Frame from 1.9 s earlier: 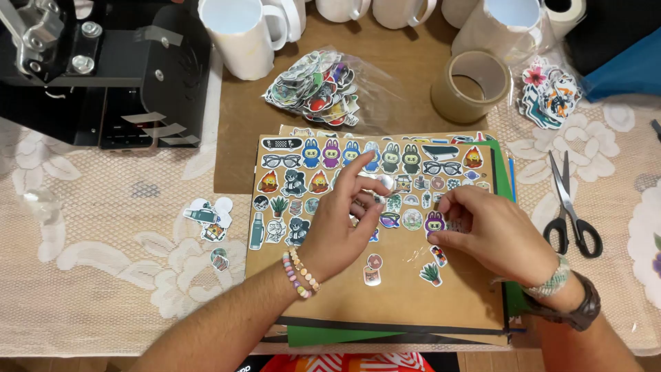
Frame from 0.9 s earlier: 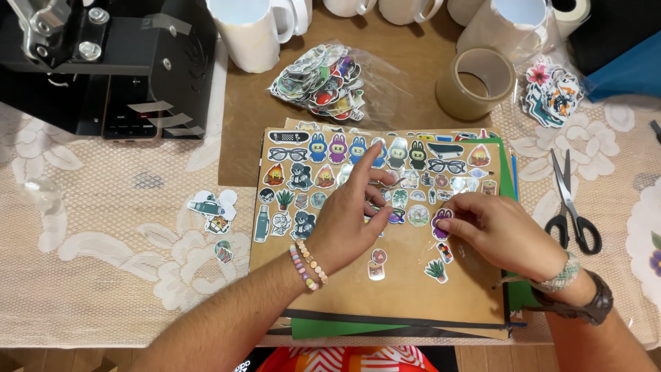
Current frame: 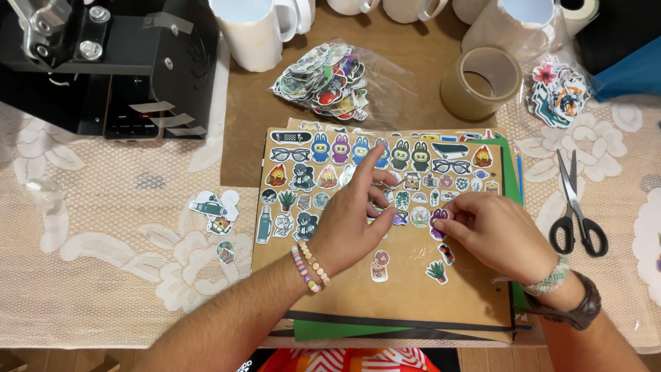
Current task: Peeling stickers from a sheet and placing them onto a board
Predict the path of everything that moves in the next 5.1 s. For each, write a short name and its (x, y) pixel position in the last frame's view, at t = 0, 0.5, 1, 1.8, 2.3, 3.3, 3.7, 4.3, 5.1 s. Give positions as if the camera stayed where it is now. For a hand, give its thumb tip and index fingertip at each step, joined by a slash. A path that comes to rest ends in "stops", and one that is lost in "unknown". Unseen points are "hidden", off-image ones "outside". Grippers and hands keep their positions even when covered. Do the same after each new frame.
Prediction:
left hand: (391, 212)/(384, 148) (390, 210)/(382, 147) (390, 209)/(381, 147) (388, 208)/(379, 146) (389, 209)/(379, 146) (403, 227)/(399, 149) (399, 223)/(394, 150) (400, 224)/(393, 149) (407, 222)/(400, 152)
right hand: (436, 224)/(452, 234) (472, 233)/(474, 224) (462, 234)/(476, 228) (461, 232)/(470, 226) (464, 235)/(468, 230) (432, 206)/(434, 210) (462, 211)/(461, 219) (460, 211)/(464, 219) (442, 209)/(447, 207)

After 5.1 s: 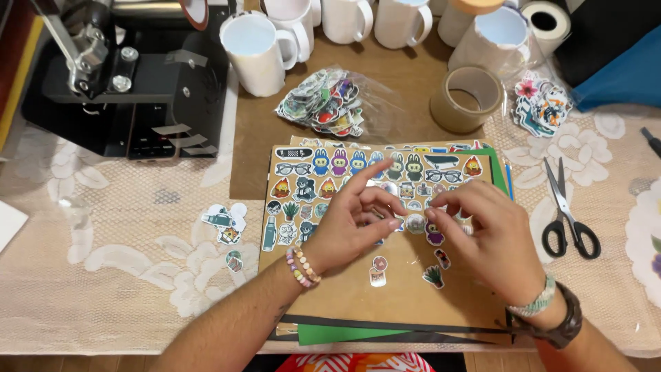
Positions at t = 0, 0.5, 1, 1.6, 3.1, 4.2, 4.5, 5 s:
strip of clear tape: (413, 214) (399, 199) (382, 216) (380, 221) (364, 237) (360, 233) (360, 234) (362, 238)
left hand: (400, 224)/(391, 161) (359, 239)/(371, 182) (370, 227)/(368, 221) (373, 229)/(372, 226) (338, 255)/(348, 242) (351, 237)/(351, 224) (348, 237)/(354, 228) (347, 240)/(354, 234)
right hand: (431, 211)/(436, 209) (428, 169)/(421, 177) (399, 220)/(396, 202) (389, 222)/(388, 214) (380, 236)/(380, 243) (378, 242)/(377, 231) (393, 239)/(374, 228) (398, 248)/(376, 232)

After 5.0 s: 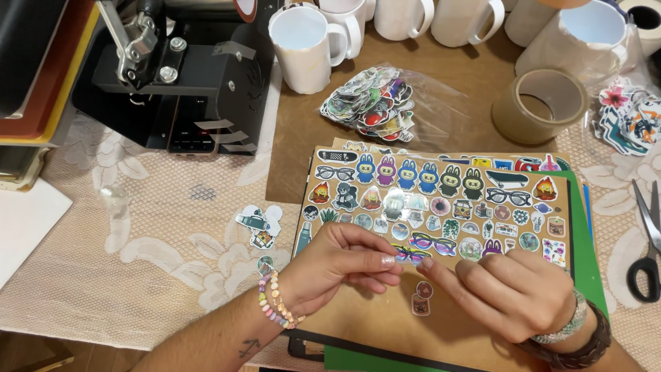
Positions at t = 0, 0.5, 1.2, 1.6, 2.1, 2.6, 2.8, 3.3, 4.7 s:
strip of clear tape: (410, 261) (408, 259) (405, 254) (416, 268) (409, 268) (407, 269) (408, 268) (406, 266) (393, 240)
left hand: (391, 261)/(398, 254) (393, 261)/(397, 254) (385, 245)/(383, 222) (405, 282)/(406, 266) (399, 270)/(396, 263) (395, 275)/(396, 266) (398, 273)/(397, 262) (398, 270)/(386, 260) (388, 241)/(390, 240)
right hand: (456, 280)/(429, 258) (432, 265)/(430, 258) (451, 276)/(439, 263) (434, 276)/(434, 265) (427, 279)/(431, 270) (424, 284)/(428, 273) (440, 283)/(424, 269) (419, 274)/(424, 263) (448, 259)/(460, 212)

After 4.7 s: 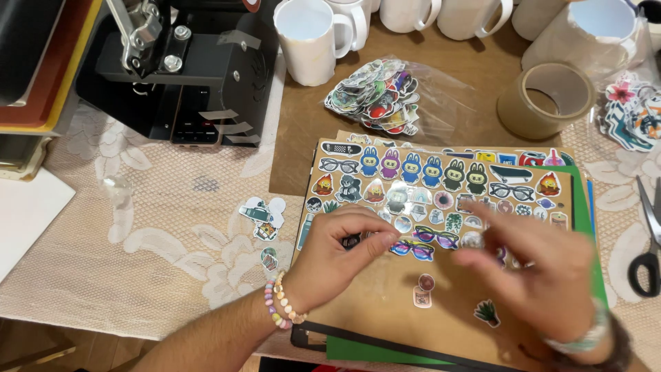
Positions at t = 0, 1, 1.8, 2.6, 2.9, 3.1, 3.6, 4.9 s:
black-handled scissors: (651, 240) outside (485, 367) (477, 328) (478, 318) (646, 271) outside outside
strip of clear tape: (400, 236) (425, 289) (458, 300) (460, 275) (449, 258) (428, 268) (424, 273) (424, 295)
left hand: (394, 237)/(396, 236) (418, 291)/(421, 284) (450, 306)/(451, 290) (443, 290)/(458, 278) (444, 286)/(444, 254) (412, 274)/(397, 227) (412, 278)/(398, 230) (411, 295)/(403, 251)
right hand: (454, 256)/(468, 208) (660, 286)/outside outside/(458, 367) (489, 331)/(476, 315) (490, 333)/(476, 304) (596, 292)/(648, 256) (542, 310)/(507, 293) (495, 295)/(505, 292)

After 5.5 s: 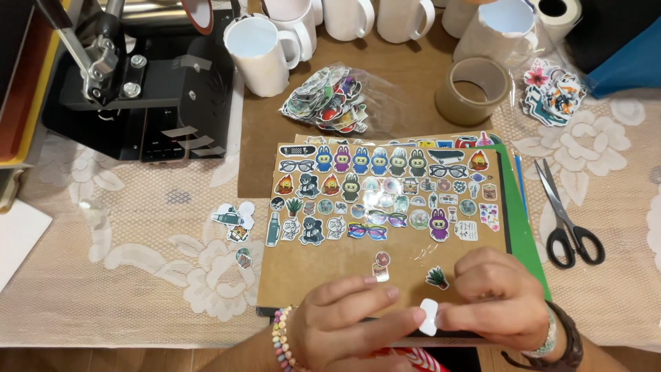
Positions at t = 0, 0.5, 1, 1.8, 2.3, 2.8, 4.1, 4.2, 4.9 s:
small red and black sticker: (429, 316) (415, 325) (398, 351) (411, 278) (390, 275) (381, 297) (400, 235) stops
left hand: (396, 360)/(417, 359) (405, 352)/(411, 326) (398, 334)/(359, 294) (397, 277)/(369, 218) (381, 277)/(366, 205) (373, 301)/(364, 231) (407, 313)/(391, 231) (408, 313)/(391, 231) (407, 315)/(400, 238)
right hand: (456, 316)/(436, 314) (429, 325)/(423, 322) (420, 354)/(406, 354) (411, 286)/(411, 279) (398, 283)/(405, 273) (388, 304)/(393, 291) (404, 240)/(408, 232) stops

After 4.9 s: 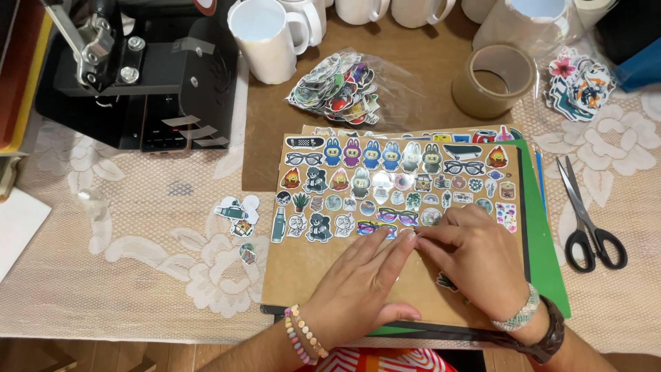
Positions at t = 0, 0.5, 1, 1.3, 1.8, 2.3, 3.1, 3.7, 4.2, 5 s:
black-handled scissors: (584, 222) (584, 222) (584, 222) (584, 222) (574, 219) (581, 222) (442, 307) (441, 298) (437, 267) (561, 223)
strip of clear tape: hidden (414, 239) (405, 263) (405, 269) (403, 261) (411, 258) (425, 259) (422, 257) hidden hidden
left hand: (417, 318)/(412, 239) (390, 307)/(400, 236) (371, 318)/(402, 258) (394, 287)/(398, 263) (391, 262)/(398, 253) (398, 261)/(403, 254) (413, 261)/(420, 251) (407, 259)/(418, 248) (450, 320)/(429, 253) (351, 314)/(359, 254)
right hand: (416, 240)/(420, 234) (424, 252)/(423, 240) (413, 267)/(412, 261) (418, 273)/(416, 263) (555, 223)/(567, 202) (584, 251)/(594, 221) (404, 325)/(419, 302) (410, 300)/(425, 303) (442, 272)/(445, 267) (575, 237)/(581, 210)

